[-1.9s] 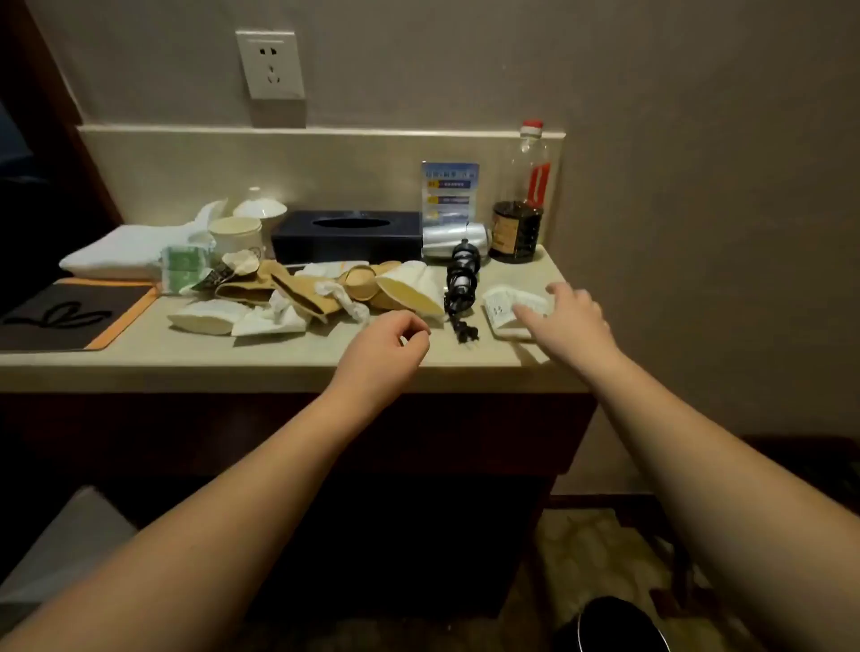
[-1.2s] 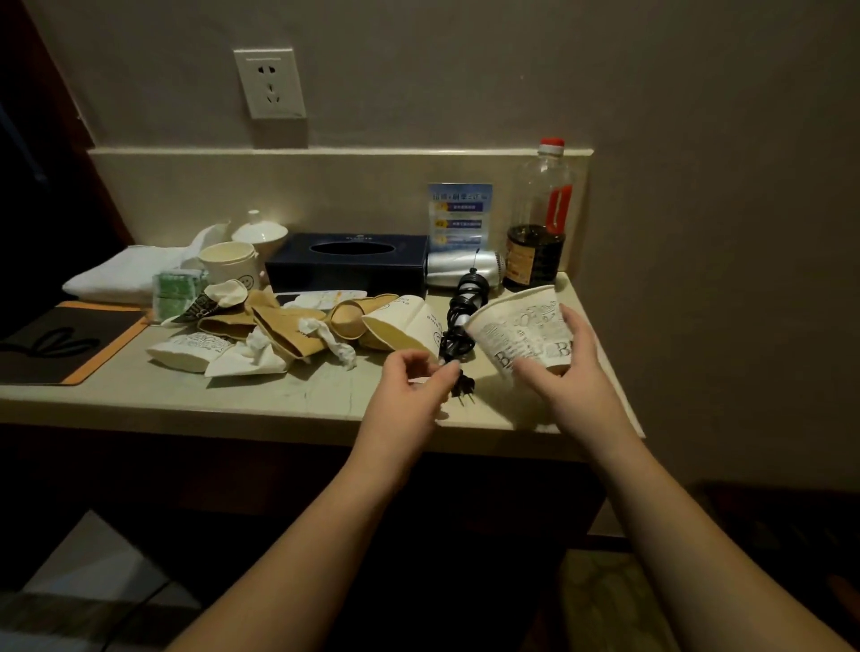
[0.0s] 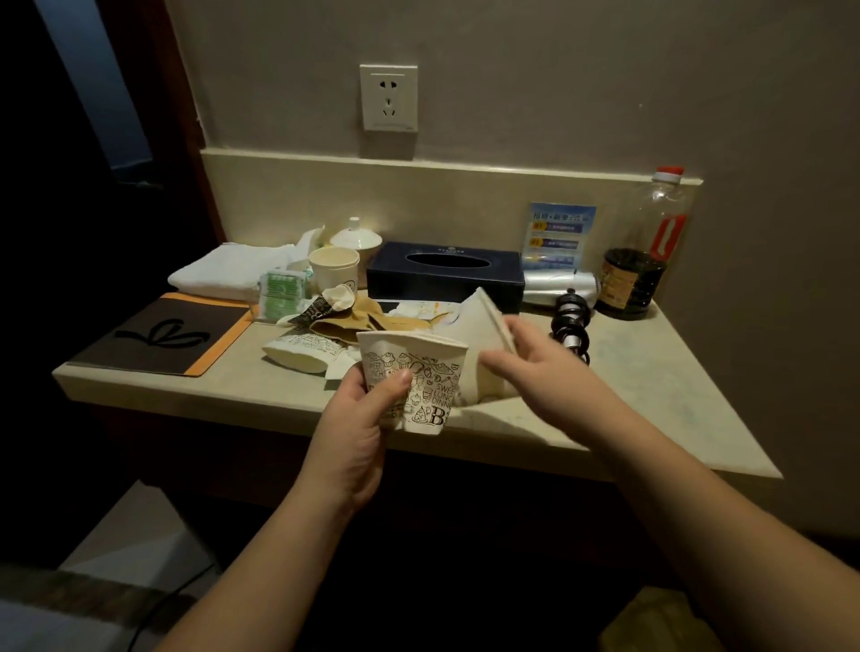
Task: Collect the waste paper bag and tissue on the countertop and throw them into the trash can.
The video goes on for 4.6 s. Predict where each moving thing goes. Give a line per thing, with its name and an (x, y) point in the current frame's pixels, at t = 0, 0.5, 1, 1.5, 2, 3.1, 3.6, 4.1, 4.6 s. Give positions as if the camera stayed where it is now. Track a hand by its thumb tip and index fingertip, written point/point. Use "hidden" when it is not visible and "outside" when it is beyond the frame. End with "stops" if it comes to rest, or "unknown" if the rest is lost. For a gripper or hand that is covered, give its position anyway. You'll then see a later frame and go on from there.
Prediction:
white paper cup with black lettering: (414, 380) (374, 401) (356, 397) (367, 389) (376, 387) (516, 427) (853, 642) outside outside
flattened white paper cup: (477, 347) (425, 409) (410, 404) (422, 399) (433, 400) (575, 451) outside hidden hidden
crumpled brown paper cup: (471, 329) (471, 329) (459, 338) (480, 336) (472, 339) (699, 421) outside outside outside
left hand: (412, 374)/(412, 352) (379, 393)/(382, 373) (363, 387)/(359, 367) (374, 377)/(371, 357) (384, 379)/(380, 357) (513, 409)/(511, 382) (842, 626)/(814, 589) outside outside
right hand: (475, 348)/(474, 321) (447, 337)/(430, 326) (465, 353)/(445, 316) (485, 338)/(476, 301) (474, 362)/(469, 307) (695, 436)/(728, 405) outside outside outside

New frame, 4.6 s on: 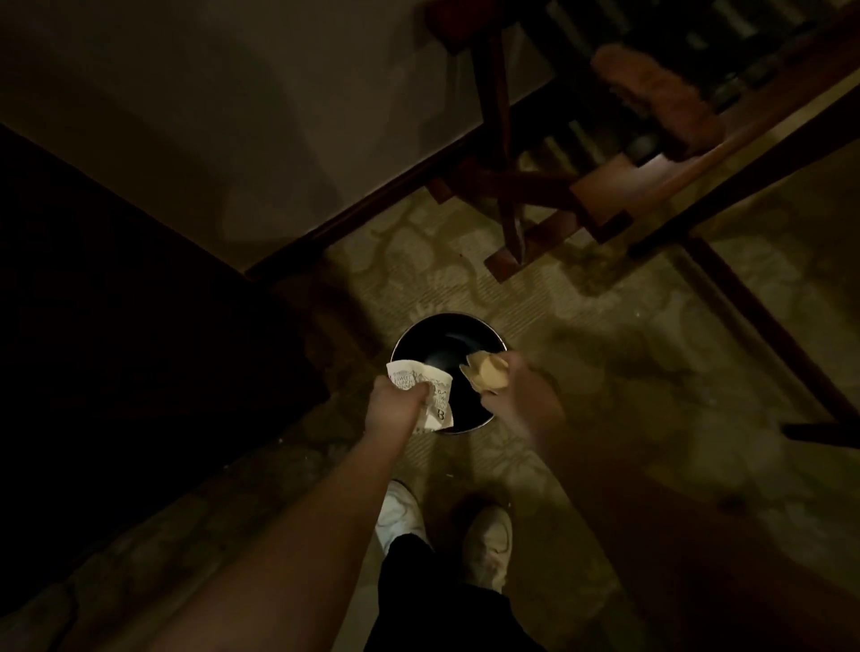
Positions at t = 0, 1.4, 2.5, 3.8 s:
white paper cup with black lettering: (423, 393) outside stops
crumpled brown paper cup: (485, 372) (480, 640) stops
left hand: (429, 387)/(401, 384) (212, 462)/(196, 354) unknown
right hand: (480, 396)/(492, 359) (450, 392)/(448, 301) unknown

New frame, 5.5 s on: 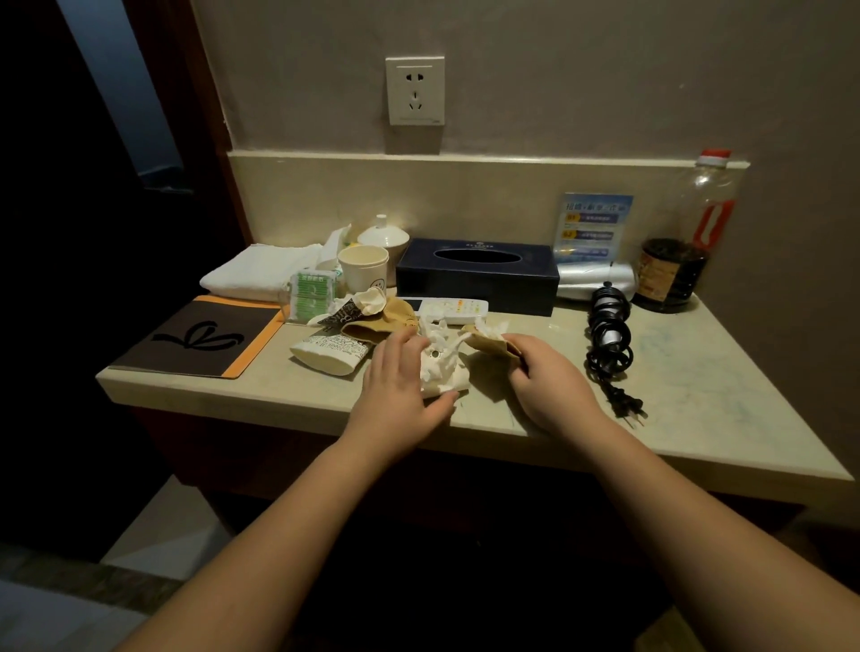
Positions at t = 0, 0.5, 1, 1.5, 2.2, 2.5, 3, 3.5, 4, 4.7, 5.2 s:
crushed white paper cup with small logo: (443, 372) (455, 375) (458, 393) (534, 422) outside outside outside outside outside hidden hidden
flattened brown paper cup with text: (492, 345) (497, 341) (501, 343) (689, 435) outside outside outside outside outside hidden hidden
left hand: (455, 390)/(432, 332) (475, 394)/(465, 350) (436, 413)/(460, 357) (538, 424)/(525, 379) outside outside outside outside outside (684, 483)/(679, 461) (362, 386)/(339, 361)
right hand: (505, 357)/(490, 335) (513, 354)/(499, 335) (519, 358)/(500, 337) (688, 450)/(682, 435) outside outside outside outside outside (778, 487)/(736, 460) (466, 402)/(458, 362)

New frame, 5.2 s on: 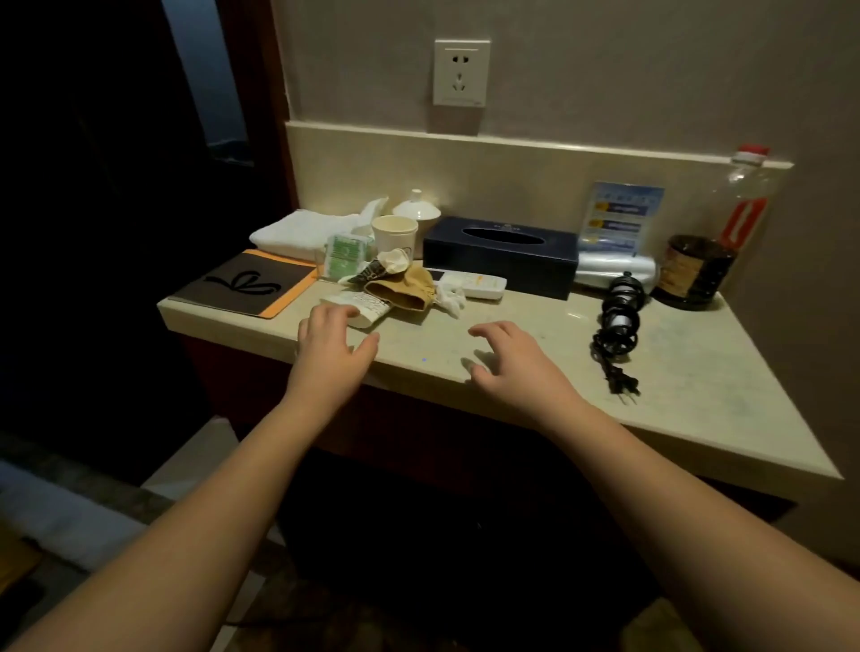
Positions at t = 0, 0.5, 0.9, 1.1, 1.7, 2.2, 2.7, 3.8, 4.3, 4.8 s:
crushed black-and-white patterned paper cups: (359, 308) (373, 306) (377, 307) (379, 306) (391, 300) (383, 301) (354, 281) (393, 279) (371, 246) (474, 415)
squashed brown paper cup: (404, 289) (405, 288) (412, 290) (422, 294) (474, 282) (435, 298) (448, 286) (491, 299) (506, 280) (596, 439)
twisted white tissue: (449, 298) (449, 298) (449, 298) (449, 298) (449, 298) (442, 300) (436, 303) (476, 302) (488, 274) (604, 442)
left hand: (374, 333)/(358, 310) (395, 316)/(362, 255) (395, 316)/(367, 256) (394, 315)/(371, 261) (404, 328)/(389, 259) (364, 304)/(372, 279) (344, 286)/(349, 277) (397, 274)/(396, 269) (371, 244)/(370, 232) (505, 424)/(504, 398)
right hand: (465, 358)/(464, 323) (393, 317)/(415, 264) (413, 309)/(415, 290) (430, 306)/(430, 292) (486, 285)/(486, 264) (431, 318)/(439, 297) (457, 299)/(455, 299) (492, 315)/(491, 317) (505, 299)/(505, 299) (614, 472)/(609, 465)

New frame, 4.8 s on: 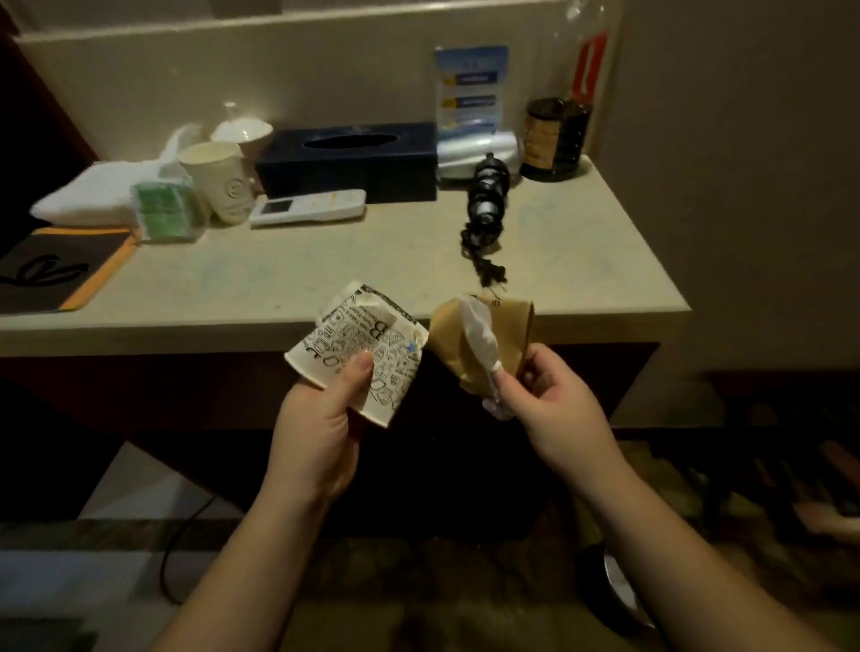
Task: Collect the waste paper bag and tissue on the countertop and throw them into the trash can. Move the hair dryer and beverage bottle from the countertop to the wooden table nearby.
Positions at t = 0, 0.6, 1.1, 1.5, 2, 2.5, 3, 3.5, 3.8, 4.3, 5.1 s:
crushed black-and-white patterned paper cups: (363, 352) (607, 511) (636, 565) (631, 579) stops
squashed brown paper cup: (484, 341) (737, 541) (719, 599) (680, 592) (664, 585) (664, 585) (664, 585) hidden hidden hidden hidden
twisted white tissue: (481, 344) (767, 535) (731, 583) (685, 576) hidden hidden hidden hidden hidden hidden hidden
left hand: (368, 358)/(367, 329) (667, 508)/(659, 493) (676, 554)/(670, 553) (668, 568)/(648, 569) (659, 572)/(647, 567) (728, 498)/(714, 495) (810, 398)/(783, 384) (611, 315)/(617, 311) (536, 249)/(544, 248) (497, 157)/(499, 163) (517, 191)/(489, 199)
right hand: (491, 372)/(486, 366) (780, 560)/(783, 554) (739, 600)/(740, 603) (694, 591)/(698, 600) (693, 607)/(693, 604) (765, 527)/(758, 529) (824, 383)/(798, 371) (684, 296)/(654, 291) (602, 235)/(583, 235) (603, 102)/(595, 105) (591, 28)/(575, 61)

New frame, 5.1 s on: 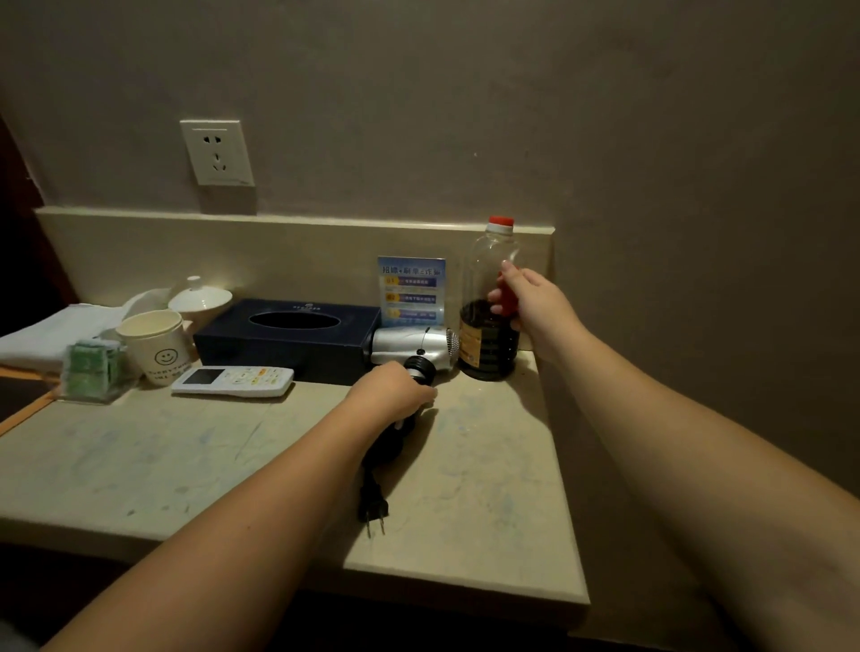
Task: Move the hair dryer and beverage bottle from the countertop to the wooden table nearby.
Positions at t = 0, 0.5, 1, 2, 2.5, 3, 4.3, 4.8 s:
silver hair dryer with black cord: (417, 360) (418, 350) (418, 328) (585, 484) outside hidden outside outside
red-capped bottle of dark drink: (492, 302) (498, 306) (526, 308) (825, 637) hidden hidden hidden hidden
left hand: (434, 393)/(409, 393) (435, 385)/(410, 384) (442, 360)/(431, 374) (594, 604)/(591, 597) outside unknown
right hand: (503, 263)/(493, 284) (518, 254)/(511, 285) (571, 254)/(564, 286) outside unknown

